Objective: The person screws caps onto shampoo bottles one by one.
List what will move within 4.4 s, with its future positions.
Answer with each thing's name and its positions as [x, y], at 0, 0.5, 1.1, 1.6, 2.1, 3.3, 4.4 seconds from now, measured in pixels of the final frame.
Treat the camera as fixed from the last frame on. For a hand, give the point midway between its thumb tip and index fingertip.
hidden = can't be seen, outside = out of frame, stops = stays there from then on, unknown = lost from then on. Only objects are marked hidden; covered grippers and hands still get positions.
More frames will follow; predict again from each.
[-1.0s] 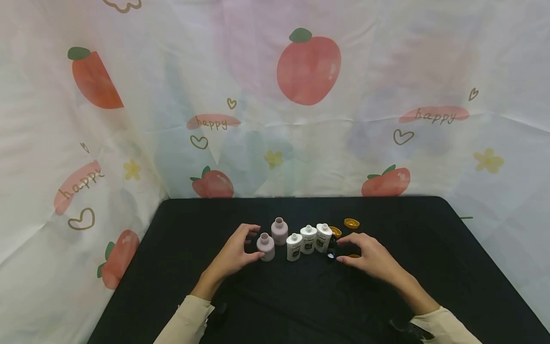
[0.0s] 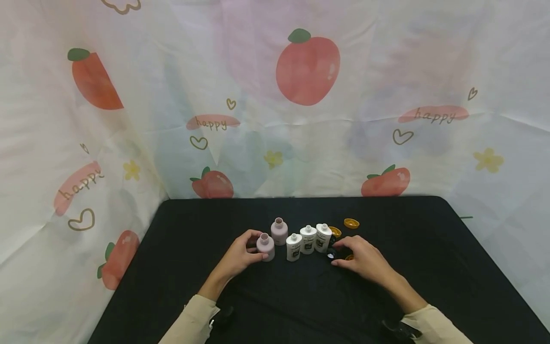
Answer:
pink shampoo bottle: [266, 248] [266, 249] [266, 248] [266, 248] [265, 247] [254, 231] [264, 226]
black bottle cap: [332, 253] [332, 253] [332, 254] [332, 253] [336, 251] [338, 230] [324, 214]
left hand: [276, 245] [277, 245] [276, 246] [277, 248] [277, 249] [266, 234] [276, 229]
right hand: [343, 254] [340, 255] [340, 256] [338, 255] [343, 252] [346, 230] [334, 215]

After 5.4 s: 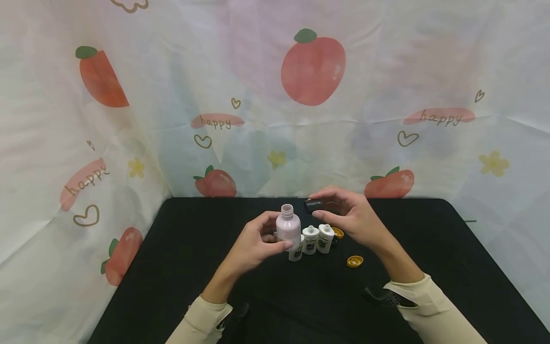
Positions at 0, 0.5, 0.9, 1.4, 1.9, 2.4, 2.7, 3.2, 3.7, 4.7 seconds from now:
black bottle cap: [314, 204] [305, 204] [301, 208] stops
right hand: [323, 208] [317, 204] [313, 207] [310, 212] [311, 211] [311, 210] [309, 211] stops

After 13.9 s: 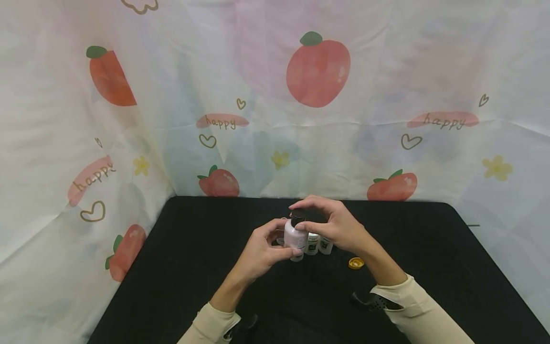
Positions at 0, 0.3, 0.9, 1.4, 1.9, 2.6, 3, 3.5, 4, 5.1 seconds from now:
pink shampoo bottle: [296, 237] [297, 238] [298, 238] [298, 238] [297, 236] [294, 239] [293, 238] [291, 236] [286, 237] [267, 247]
black bottle cap: [298, 217] [299, 218] [300, 218] [300, 217] [300, 215] [296, 220] [296, 219] [294, 217] [288, 224] [267, 238]
left hand: [308, 237] [309, 237] [308, 237] [309, 236] [308, 233] [305, 236] [305, 237] [304, 234] [299, 237] [280, 245]
right hand: [305, 218] [305, 220] [307, 218] [307, 218] [307, 215] [303, 219] [304, 220] [301, 219] [296, 224] [275, 238]

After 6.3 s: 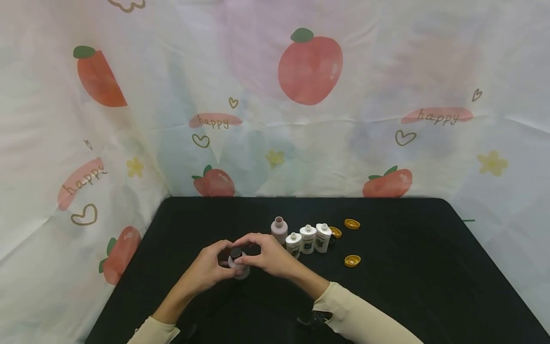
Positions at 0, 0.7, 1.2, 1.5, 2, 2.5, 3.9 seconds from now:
pink shampoo bottle: [240, 265] [231, 272] [229, 278] [228, 280] [227, 279] [223, 282] [227, 280]
black bottle cap: [236, 254] [229, 261] [226, 266] [225, 268] stops
left hand: [252, 260] [244, 267] [241, 272] [240, 274] [239, 274] [236, 276] [249, 229]
right hand: [245, 253] [238, 260] [236, 265] [234, 267] [234, 267] [231, 267] [301, 226]

